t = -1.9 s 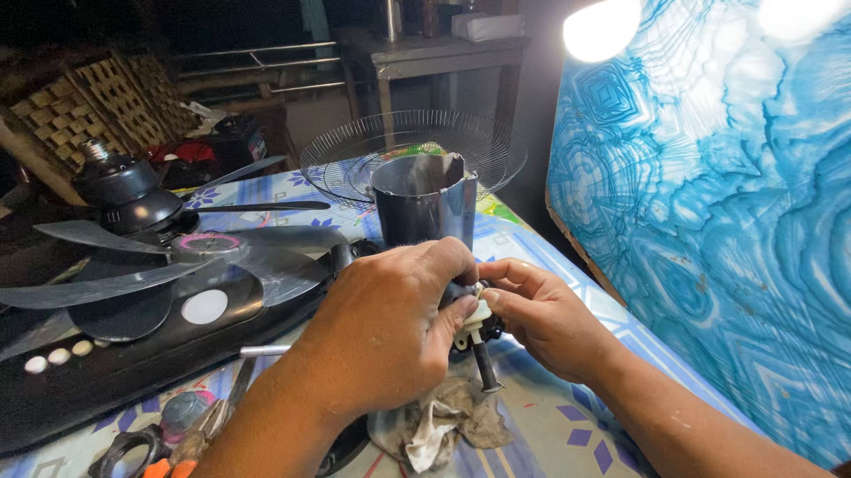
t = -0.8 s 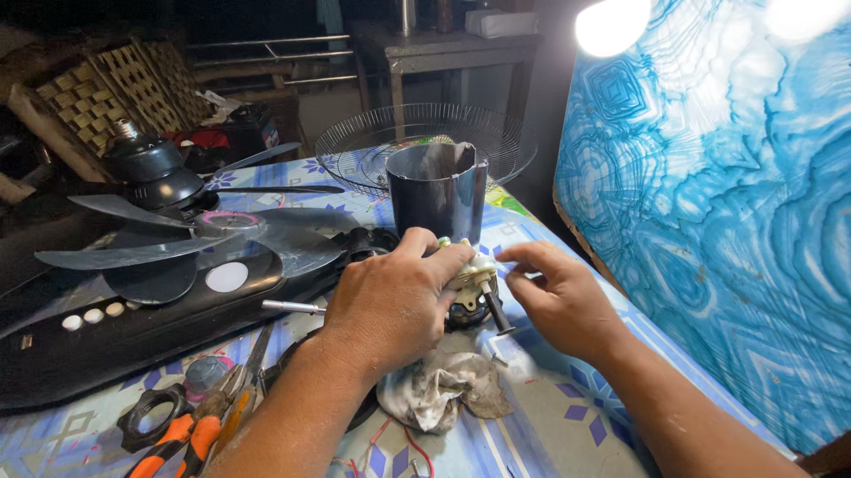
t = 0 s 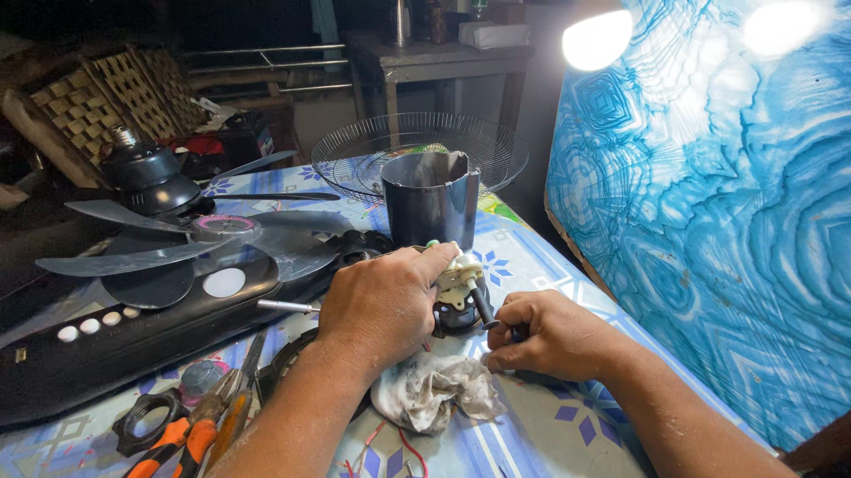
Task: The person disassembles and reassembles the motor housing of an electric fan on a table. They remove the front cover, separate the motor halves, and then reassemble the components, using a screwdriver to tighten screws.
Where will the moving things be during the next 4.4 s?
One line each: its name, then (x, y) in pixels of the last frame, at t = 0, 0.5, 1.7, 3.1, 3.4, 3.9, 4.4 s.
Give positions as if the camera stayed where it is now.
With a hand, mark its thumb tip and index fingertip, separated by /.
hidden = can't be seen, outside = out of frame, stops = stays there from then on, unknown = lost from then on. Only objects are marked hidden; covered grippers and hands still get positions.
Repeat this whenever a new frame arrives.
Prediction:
small metal screw: hidden hidden (507, 288) (463, 287) hidden hidden hidden
left hand: (433, 286)/(452, 248) (434, 288)/(454, 245) (437, 291)/(455, 246) (458, 294)/(455, 278) (444, 296)/(449, 268) (437, 300)/(437, 282) (438, 306)/(441, 299)
right hand: (490, 367)/(499, 355) (494, 361)/(496, 352) (517, 292)/(505, 285) (471, 285)/(453, 239) (498, 249)/(484, 235) (479, 246)/(467, 267) (471, 276)/(453, 263)

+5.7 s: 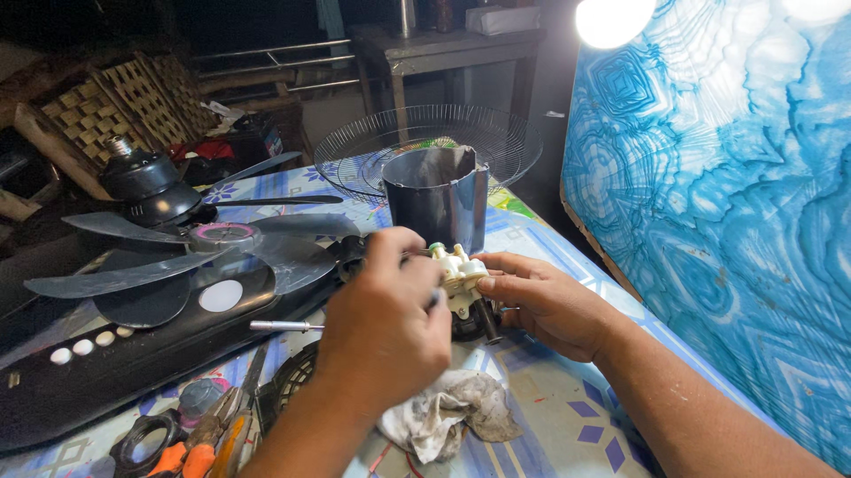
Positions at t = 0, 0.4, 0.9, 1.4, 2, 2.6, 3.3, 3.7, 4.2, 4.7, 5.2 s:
fan motor with white gearbox: (459, 297) (450, 298) (456, 301) (460, 302) (467, 303) (468, 303) (470, 303) (470, 321) (472, 323) (414, 324) (351, 326)
black-handled screwdriver: (428, 295) (373, 247) (411, 265) (423, 265) (429, 274) (431, 276) (439, 277) (462, 262) (473, 261) (470, 263) (481, 266)
left hand: (438, 298)/(437, 281) (403, 225)/(396, 261) (443, 265)/(425, 269) (451, 281)/(443, 275) (456, 285)/(451, 278) (461, 287)/(452, 273) (464, 290)/(456, 263) (484, 278)/(467, 259) (486, 283)/(470, 261) (493, 278)/(481, 257) (499, 288)/(479, 257)
right hand: (483, 281)/(458, 268) (484, 283)/(461, 267) (483, 283)/(460, 268) (482, 283)/(460, 271) (482, 283)/(460, 269) (483, 279)/(467, 264) (467, 312)/(449, 284) (468, 309)/(455, 280) (471, 303)/(451, 262) (470, 314)/(457, 275) (474, 314)/(454, 279)

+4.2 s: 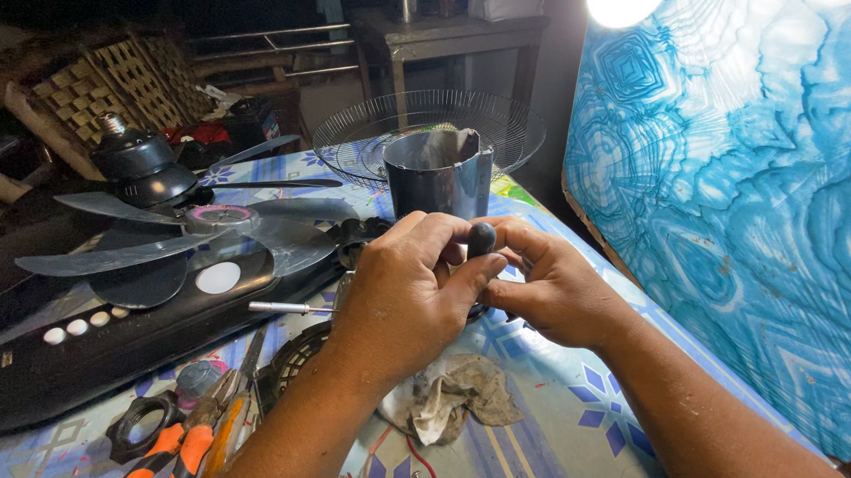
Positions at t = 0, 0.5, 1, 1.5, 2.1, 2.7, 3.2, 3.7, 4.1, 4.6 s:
fan motor with white gearbox: (476, 307) (417, 307) (353, 307) (353, 306) (351, 307) (349, 304) (484, 281) (489, 269) (488, 291) (435, 300)
black-handled screwdriver: (480, 242) (478, 243) (489, 247) (494, 249) (487, 241) (476, 238) (462, 240) (463, 240) (466, 244) hidden
left hand: (494, 264)/(477, 241) (502, 258)/(489, 238) (508, 269)/(487, 237) (512, 274)/(486, 232) (504, 261)/(486, 230) (496, 254)/(486, 227) (491, 260)/(461, 244) (486, 261)/(458, 234) (484, 262)/(457, 231) (451, 219)/(460, 252)
right hand: (476, 285)/(455, 244) (475, 297)/(462, 258) (479, 297)/(459, 261) (483, 302)/(461, 256) (492, 281)/(467, 262) (488, 293)/(467, 249) (496, 257)/(495, 204) (474, 288)/(476, 195) (449, 316)/(446, 207) (401, 410)/(329, 387)

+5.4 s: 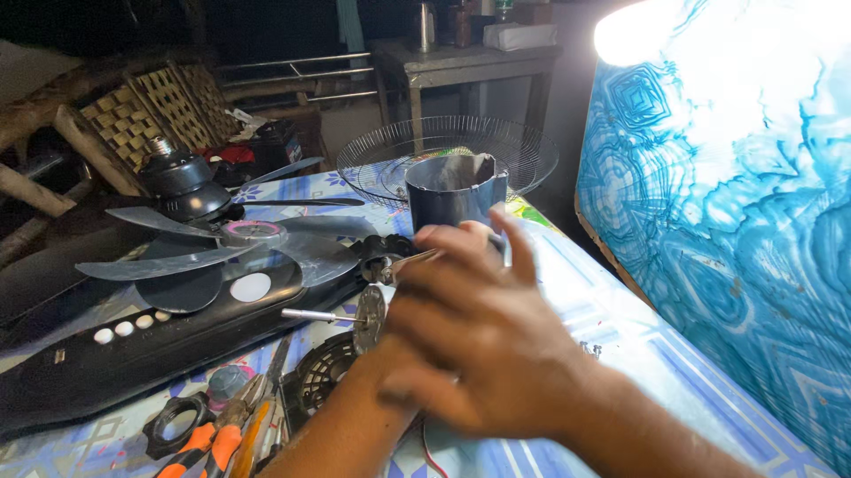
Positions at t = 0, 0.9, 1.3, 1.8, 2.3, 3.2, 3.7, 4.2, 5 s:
fan motor with white gearbox: (372, 319) (497, 298) (475, 293) (478, 294) (473, 286) (478, 299) (476, 297) (471, 297) (464, 297)
black-handled screwdriver: hidden (482, 254) (443, 279) (445, 285) (448, 292) hidden hidden hidden (408, 259)
left hand: (512, 293)/(506, 252) (501, 273)/(479, 235) (472, 299)/(446, 272) (471, 273)/(449, 274) (474, 307)/(441, 285) (460, 296)/(452, 271) (457, 307)/(451, 278) (447, 250)/(424, 262) (432, 267)/(408, 272)
right hand: (393, 375)/(398, 309) (499, 253)/(482, 264) (483, 263)/(462, 265) (480, 267)/(463, 258) (475, 273)/(463, 257) (477, 275)/(468, 260) (476, 273)/(464, 261) (474, 272)/(462, 260) (479, 265)/(464, 260)

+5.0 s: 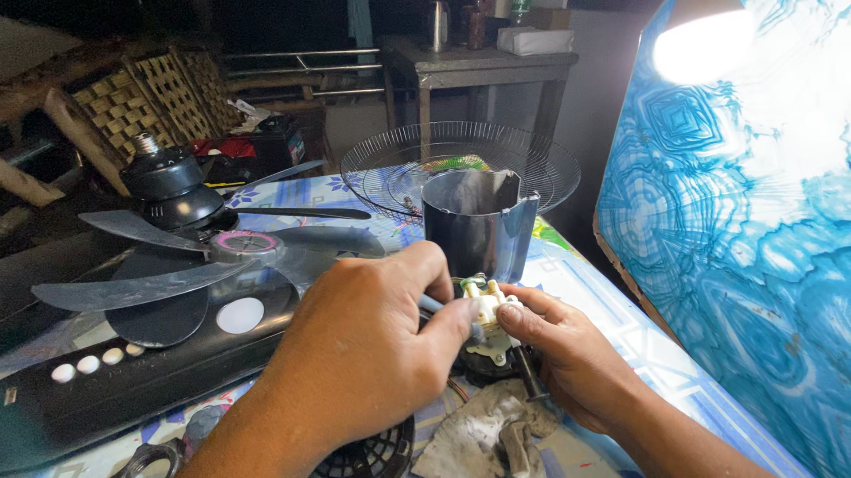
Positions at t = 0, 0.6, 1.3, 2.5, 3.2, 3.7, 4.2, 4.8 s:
fan motor with white gearbox: (487, 339) (503, 335) (501, 333) (512, 346) (500, 335) (509, 329) (501, 330) (508, 330)
black-handled screwdriver: (432, 307) (476, 334) (469, 329) (496, 347) (453, 298) (484, 329) hidden hidden
left hand: (460, 318)/(431, 320) (500, 345)/(475, 329) (497, 335)/(472, 323) (537, 376)/(515, 334) (507, 290)/(449, 306) (506, 341)/(495, 332) (493, 366)/(500, 356) (510, 369)/(503, 354)
right hand: (507, 307)/(486, 295) (510, 304)/(480, 291) (510, 306)/(480, 293) (510, 313)/(480, 293) (537, 304)/(497, 292) (537, 315)/(506, 288) (527, 359)/(500, 288) (498, 376)/(492, 284)

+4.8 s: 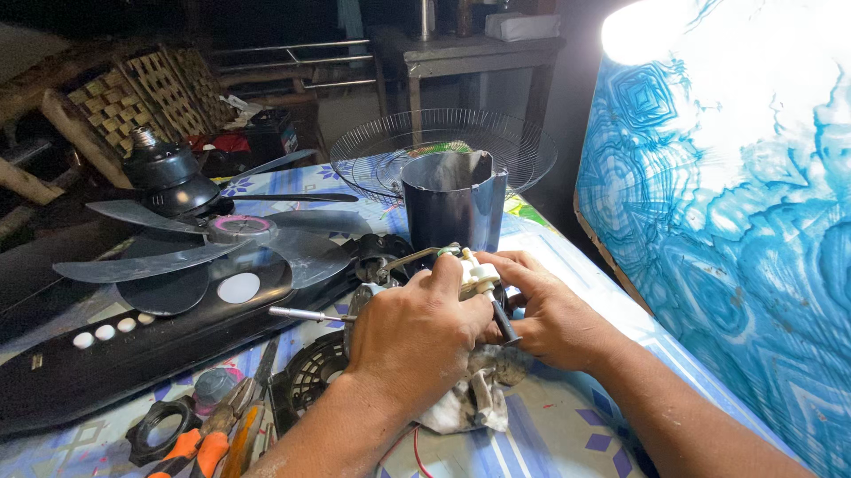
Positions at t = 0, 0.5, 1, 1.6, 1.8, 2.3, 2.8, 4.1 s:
left hand: (482, 328)/(476, 315) (485, 332)/(474, 320) (473, 321)/(468, 308) (448, 331)/(453, 309) (446, 331)/(449, 316) (447, 338)/(453, 315) (459, 330)/(465, 320) (455, 340)/(460, 319)

